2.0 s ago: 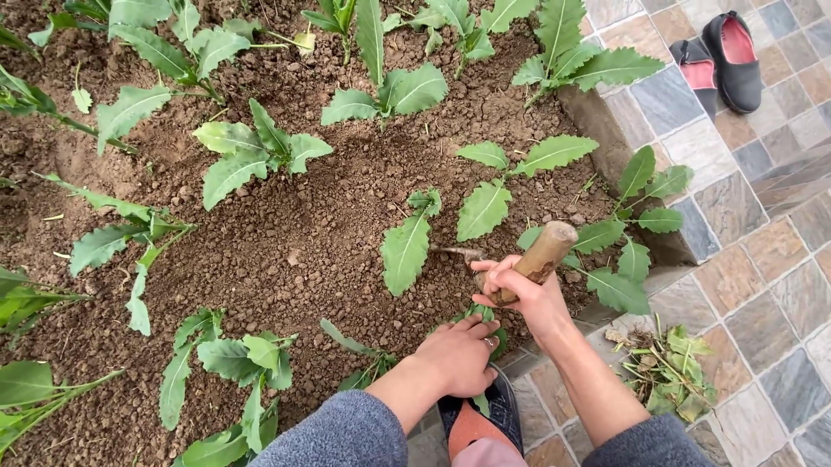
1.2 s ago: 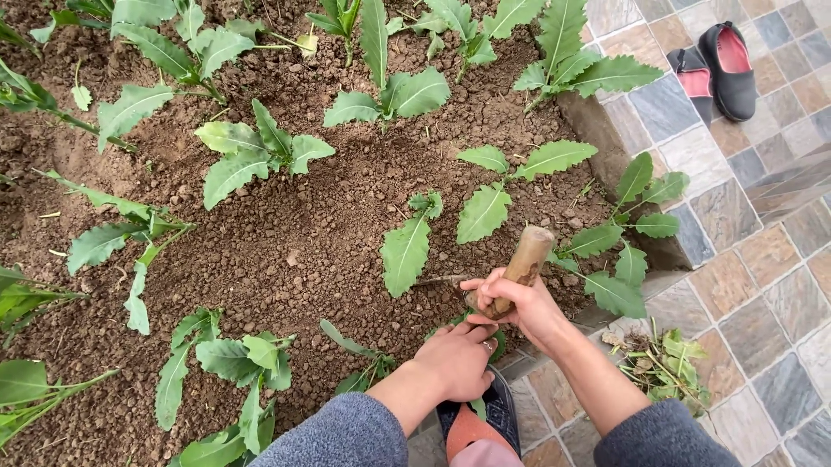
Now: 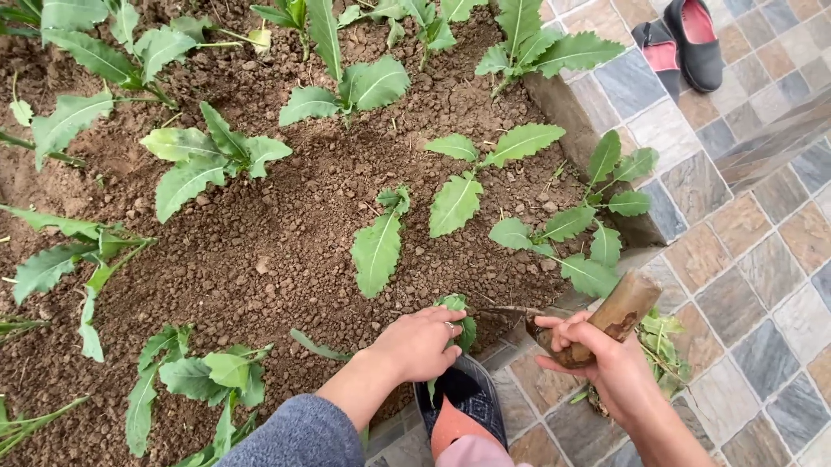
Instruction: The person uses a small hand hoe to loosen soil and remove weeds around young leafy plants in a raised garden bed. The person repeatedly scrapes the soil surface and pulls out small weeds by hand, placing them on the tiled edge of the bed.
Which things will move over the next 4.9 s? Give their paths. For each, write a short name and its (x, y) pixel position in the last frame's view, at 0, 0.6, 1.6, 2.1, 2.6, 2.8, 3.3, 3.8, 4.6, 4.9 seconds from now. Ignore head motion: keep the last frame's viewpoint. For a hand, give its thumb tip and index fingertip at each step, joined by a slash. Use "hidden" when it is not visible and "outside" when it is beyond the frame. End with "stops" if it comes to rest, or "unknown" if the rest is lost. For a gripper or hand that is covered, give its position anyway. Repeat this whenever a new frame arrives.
small hand hoe with wooden handle: (602, 324) (582, 311) (444, 155) (708, 146) outside outside outside (750, 249) (624, 277) (684, 251)
left hand: (456, 351)/(459, 331) (461, 344)/(462, 328) (177, 323)/(179, 299) (470, 274)/(443, 266) (535, 281)/(503, 274) (544, 315)/(537, 321) (541, 286)/(590, 261) (531, 240)/(544, 221) (503, 238)/(526, 237) (504, 226)/(514, 225)
right hand: (560, 324)/(571, 344) (540, 310)/(544, 327) (404, 186)/(434, 212) (610, 166)/(635, 223) outside (811, 242)/(821, 283) outside/(822, 277) (699, 232)/(685, 264) (566, 302)/(575, 296) (613, 256)/(612, 259)

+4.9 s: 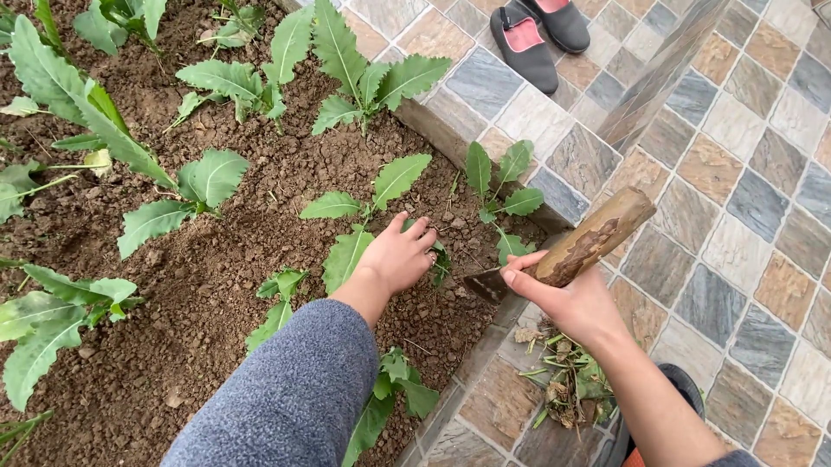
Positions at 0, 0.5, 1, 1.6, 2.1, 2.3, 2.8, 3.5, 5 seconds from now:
small hand hoe with wooden handle: (571, 256) (544, 288) (563, 281) (554, 296) (533, 302) stops
left hand: (415, 266)/(428, 259) (417, 248)/(417, 249) (415, 251)/(415, 250) (410, 251)/(413, 249) (413, 250)/(416, 248) (409, 251)/(414, 250) stops
right hand: (507, 282)/(511, 282) (488, 314)/(486, 308) (506, 305)/(503, 297) (494, 315)/(491, 306) (473, 321)/(473, 314) (472, 323)/(470, 316) (471, 330)/(469, 324) (467, 321)/(468, 315) (464, 330)/(466, 326)

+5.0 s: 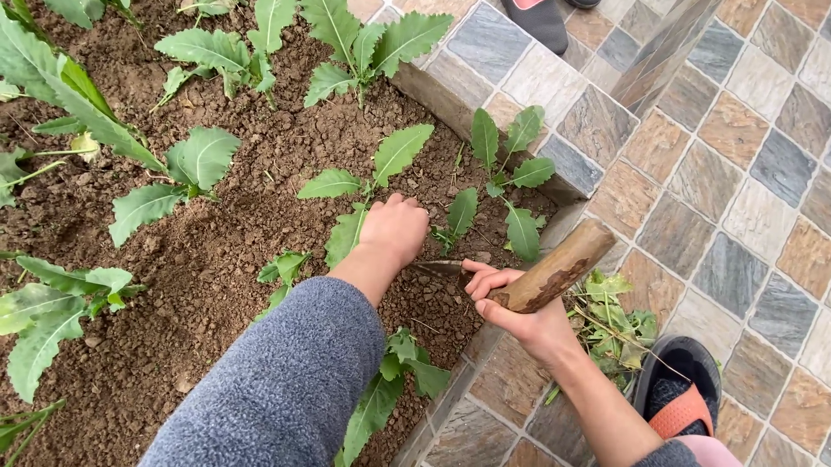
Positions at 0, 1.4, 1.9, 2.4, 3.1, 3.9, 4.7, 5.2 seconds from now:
small hand hoe with wooden handle: (541, 280) (515, 285) (512, 274) (486, 285) (477, 281) (473, 285) (477, 288) (458, 286)
left hand: (410, 232)/(417, 230) (431, 225)/(431, 201) (415, 204)/(413, 188) (410, 207)/(408, 192) (393, 202)/(394, 192) (392, 203)/(394, 196) (394, 205)/(397, 198) (388, 209)/(390, 202)
right hand: (474, 310)/(475, 305) (459, 316)/(461, 310) (450, 302)/(452, 297) (435, 320)/(435, 315) (418, 308)/(421, 304) (416, 318)/(419, 314) (423, 321)/(426, 316) (403, 303)/(406, 301)

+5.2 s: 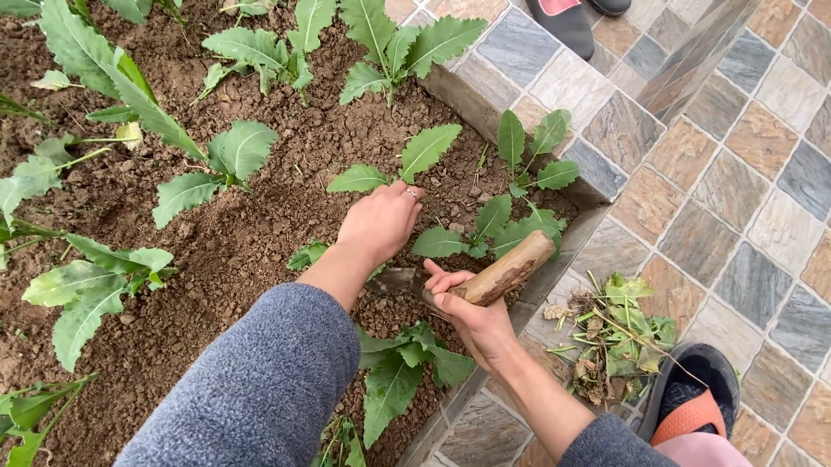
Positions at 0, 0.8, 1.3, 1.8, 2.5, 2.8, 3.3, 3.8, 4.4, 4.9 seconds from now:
small hand hoe with wooden handle: (483, 284) (522, 235) (580, 217) (709, 273) (521, 274) (518, 296) (536, 291) (538, 289) (525, 319) (553, 309)
left hand: (416, 207)/(417, 201) (426, 204)/(421, 201) (451, 187)/(447, 182) (524, 167)/(513, 158) (472, 337)/(452, 333) (454, 367)/(432, 351) (411, 364)/(417, 342) (401, 378)/(412, 360) stops
right hand: (429, 297)/(432, 296) (472, 279)/(475, 267) (526, 285)/(531, 257) (589, 335)/(586, 318) (489, 326)/(488, 295) (483, 366)/(473, 347) (499, 335)/(489, 333) (498, 335)/(482, 330) (498, 373)/(481, 362) (517, 363)/(496, 351)

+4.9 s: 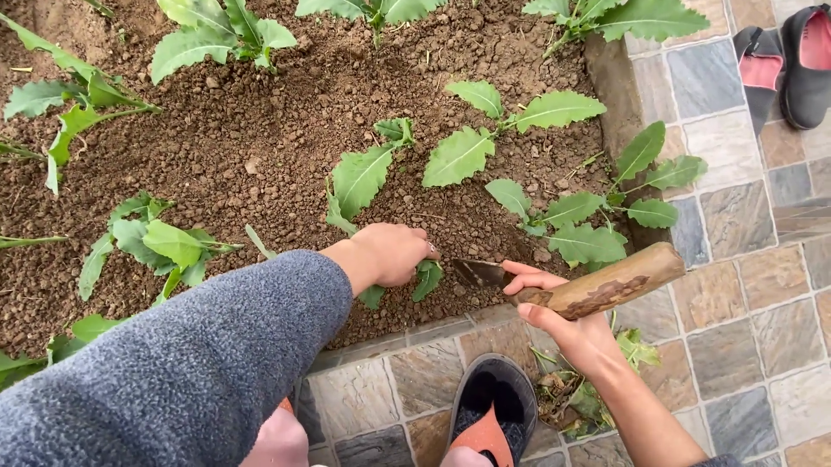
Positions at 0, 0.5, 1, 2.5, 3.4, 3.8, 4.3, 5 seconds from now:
small hand hoe with wooden handle: (584, 293) (562, 302) (583, 293) (497, 310) (488, 318) (473, 324) (475, 324) (531, 288)
left hand: (410, 271)/(418, 263) (410, 269)/(421, 262) (411, 269)/(421, 263) (403, 262)/(433, 258) (399, 258)/(438, 257) (402, 260)/(438, 256) (401, 259)/(439, 257) (414, 267)/(421, 260)
right hand: (520, 314)/(505, 297) (503, 324)/(490, 310) (522, 313)/(505, 298) (457, 359)/(440, 344) (450, 358)/(425, 343) (444, 364)/(419, 354) (449, 366)/(424, 356) (494, 325)/(470, 319)

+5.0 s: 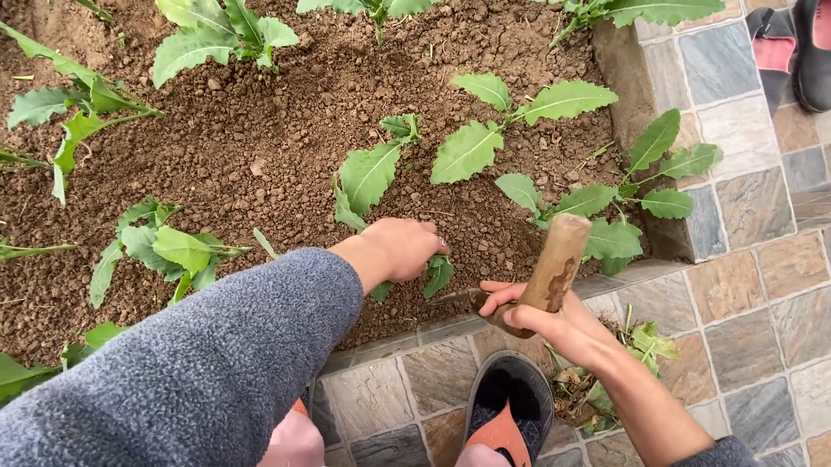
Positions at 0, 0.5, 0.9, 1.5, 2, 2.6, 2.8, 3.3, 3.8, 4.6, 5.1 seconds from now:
small hand hoe with wooden handle: (545, 284) (547, 286) (558, 276) (591, 267) (634, 273) (617, 279) (647, 279) (612, 278) (633, 275) (612, 282) (596, 280)
left hand: (423, 265)/(430, 258) (422, 265)/(430, 259) (424, 265)/(431, 257) (423, 263)/(429, 258) (446, 287)/(440, 264) (453, 277)/(444, 266) (450, 278)/(441, 268) (445, 280)/(442, 268) (441, 281)/(440, 268) (440, 280)/(441, 266) (439, 283)/(452, 263)
right hand: (509, 322)/(484, 317) (516, 324)/(493, 319) (526, 311)/(503, 306) (550, 291)/(524, 282) (590, 291)/(562, 280) (569, 292)/(547, 275) (594, 286)/(566, 268) (572, 291)/(548, 277) (581, 282)/(554, 267) (562, 294)/(542, 277) (548, 298)/(530, 282)

